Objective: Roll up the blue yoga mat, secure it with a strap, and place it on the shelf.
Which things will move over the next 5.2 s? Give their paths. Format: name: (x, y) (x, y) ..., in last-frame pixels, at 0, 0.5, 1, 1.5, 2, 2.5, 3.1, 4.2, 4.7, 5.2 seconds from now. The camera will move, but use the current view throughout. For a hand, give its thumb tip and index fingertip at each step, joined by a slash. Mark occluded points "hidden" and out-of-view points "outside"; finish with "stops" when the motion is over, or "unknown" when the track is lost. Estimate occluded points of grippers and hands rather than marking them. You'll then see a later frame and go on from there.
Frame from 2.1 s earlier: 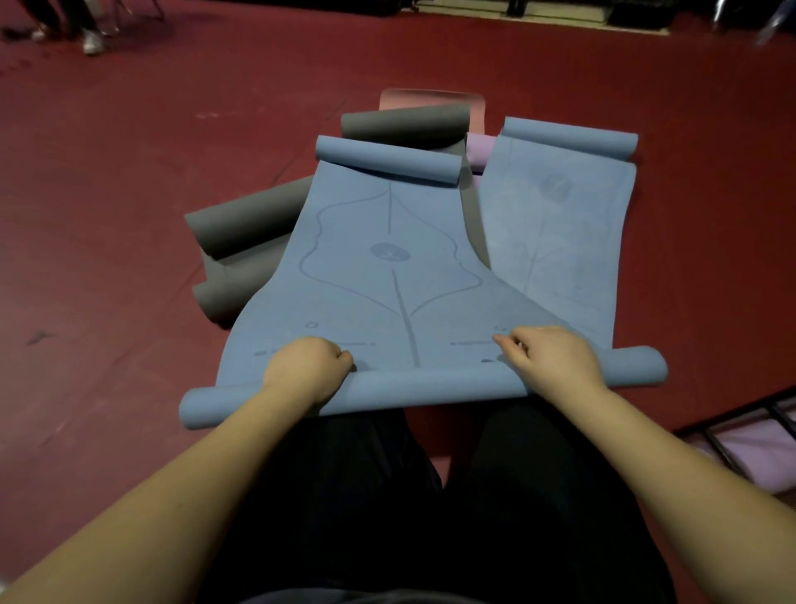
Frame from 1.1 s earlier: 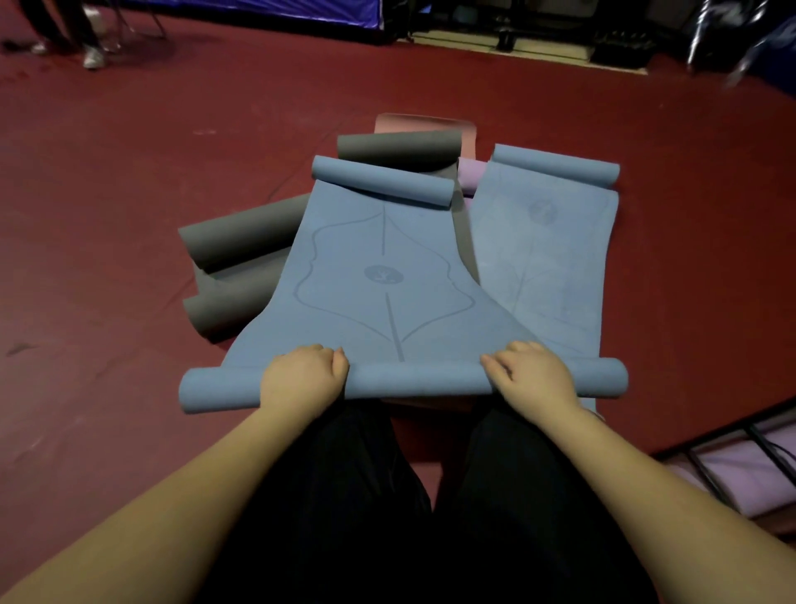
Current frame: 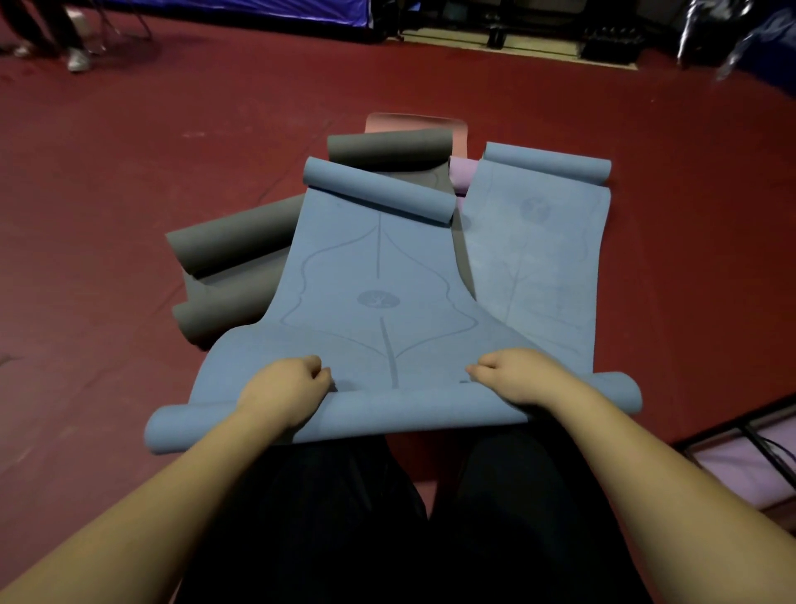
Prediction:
left hand: (324, 365)/(312, 390) (330, 387)/(307, 413) (331, 349)/(312, 386) (330, 363)/(322, 384) (340, 389)/(313, 414) (336, 353)/(318, 387) (346, 369)/(317, 387) (342, 363)/(329, 389) (338, 338)/(322, 367) (354, 349)/(325, 376)
right hand: (468, 367)/(477, 379) (460, 370)/(477, 379) (470, 364)/(490, 379) (473, 355)/(492, 371) (467, 367)/(478, 374) (476, 343)/(494, 368) (465, 341)/(486, 367) (475, 350)/(495, 374) (460, 359)/(491, 378) (451, 339)/(471, 349)

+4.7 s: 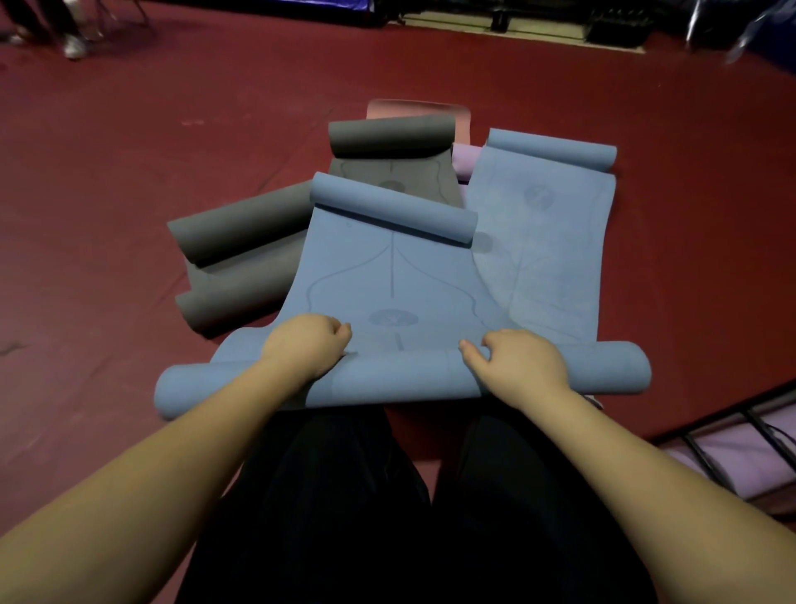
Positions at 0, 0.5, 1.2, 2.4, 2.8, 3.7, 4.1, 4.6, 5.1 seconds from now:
blue yoga mat: (396, 324) (392, 314) (394, 317) (397, 314) (399, 310) (408, 354) (408, 358) (409, 344) (411, 332)
left hand: (342, 322)/(326, 350) (358, 332)/(329, 359) (363, 314)/(335, 325) (377, 319)/(345, 349) (379, 307)/(353, 325) (373, 339)/(344, 362) (373, 342)/(346, 356) (368, 317)/(349, 343) (359, 323)/(336, 352)
right hand: (464, 343)/(495, 361) (455, 323)/(475, 333) (462, 321)/(485, 340) (474, 313)/(488, 339) (463, 329)/(485, 336) (464, 346)/(488, 349) (473, 339)/(496, 363) (460, 356)/(490, 366) (459, 325)/(484, 339)

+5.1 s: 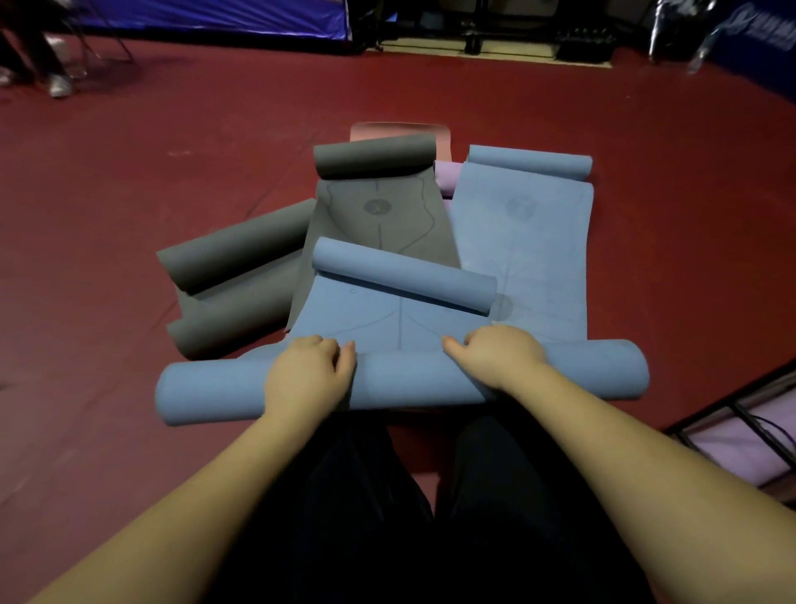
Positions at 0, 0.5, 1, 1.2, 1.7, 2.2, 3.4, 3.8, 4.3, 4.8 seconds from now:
blue yoga mat: (400, 347) (395, 340) (396, 350) (404, 379) (405, 366) (403, 350) (404, 351) (407, 385) (407, 375) (400, 357)
left hand: (349, 342)/(328, 371) (361, 329)/(333, 358) (365, 332)/(340, 354) (362, 356)/(336, 367) (364, 371)/(339, 387) (369, 328)/(345, 357) (378, 328)/(347, 355) (369, 349)/(339, 367) (372, 376)/(340, 382) (376, 322)/(350, 346)
right hand: (446, 338)/(472, 350) (443, 334)/(469, 349) (447, 340)/(478, 355) (445, 358)/(475, 373) (437, 346)/(456, 352) (450, 321)/(468, 340) (450, 327)/(474, 336) (440, 350)/(464, 352) (436, 347)/(451, 349) (444, 327)/(463, 336)

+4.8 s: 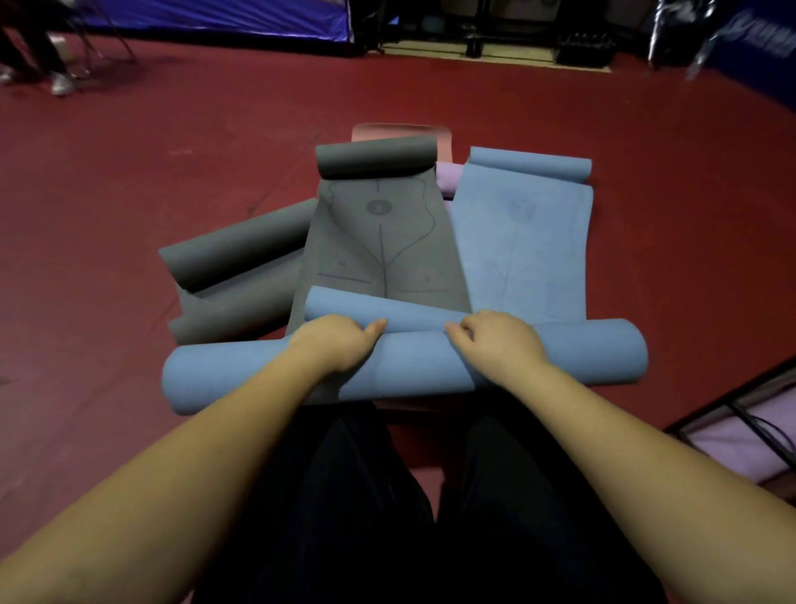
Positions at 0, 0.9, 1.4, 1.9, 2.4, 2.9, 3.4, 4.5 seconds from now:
blue yoga mat: (405, 352) (405, 348) (412, 371) (405, 376) (404, 366) (406, 359) (414, 380) (409, 365)
left hand: (382, 318)/(355, 341) (382, 330)/(350, 343) (383, 332)/(353, 358) (380, 327)/(356, 338) (355, 300)/(345, 322) (366, 325)/(344, 348) (362, 326)/(344, 350) (355, 286)/(340, 310)
right hand: (450, 323)/(467, 332) (439, 321)/(465, 327) (441, 331)/(469, 330) (441, 316)/(466, 333) (433, 332)/(467, 336) (429, 316)/(459, 326) (429, 332)/(446, 342) (423, 321)/(456, 333)

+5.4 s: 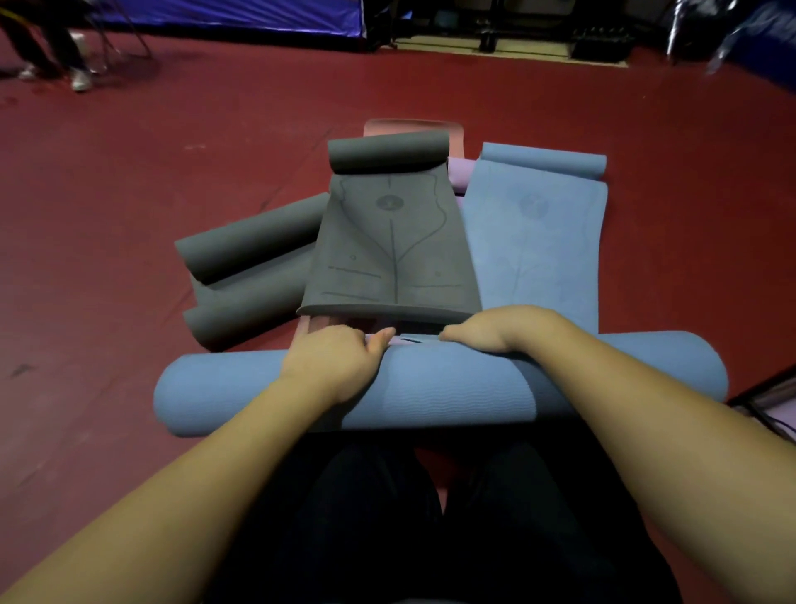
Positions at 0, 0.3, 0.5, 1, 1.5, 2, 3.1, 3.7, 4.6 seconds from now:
blue yoga mat: (435, 384) (433, 378) (430, 369) (426, 357) (427, 349) (438, 352) (433, 355) (435, 345) (444, 366)
left hand: (387, 326)/(365, 345) (392, 318)/(364, 329) (391, 312)/(371, 317) (384, 290)/(369, 306) (395, 319)/(361, 332) (395, 315)/(364, 331) (396, 298)/(373, 313) (378, 402)/(382, 314) (381, 429)/(391, 334)
right hand: (440, 333)/(455, 351) (439, 316)/(457, 333) (446, 308)/(465, 331) (445, 312)/(470, 325) (441, 300)/(461, 307) (450, 303)/(463, 312) (440, 310)/(471, 319) (434, 295)/(449, 300) (432, 326)/(448, 343)

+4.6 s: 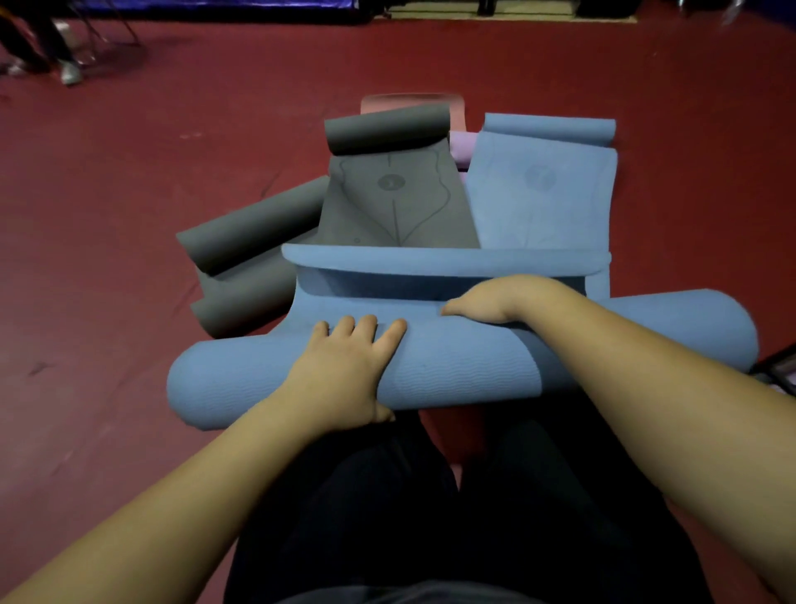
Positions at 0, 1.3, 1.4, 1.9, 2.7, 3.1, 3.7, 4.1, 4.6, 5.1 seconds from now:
blue yoga mat: (455, 346) (446, 325) (446, 325) (456, 343) (448, 327) (445, 325) (464, 340) (459, 350) (457, 337) (452, 327)
left hand: (394, 412)/(399, 317) (399, 364)/(390, 281) (399, 365)/(391, 283) (404, 419)/(397, 321) (403, 363)/(403, 313) (398, 408)/(383, 316) (394, 411)/(391, 312) (405, 423)/(401, 321) (405, 395)/(400, 313) (413, 308)/(391, 311)
right hand: (440, 307)/(458, 322) (427, 276)/(448, 284) (429, 277)/(446, 286) (438, 303)/(459, 314) (449, 285)/(472, 301) (446, 276)/(469, 281) (450, 297)/(461, 307) (460, 285)/(473, 288) (480, 233)/(481, 210) (488, 239)/(485, 237)

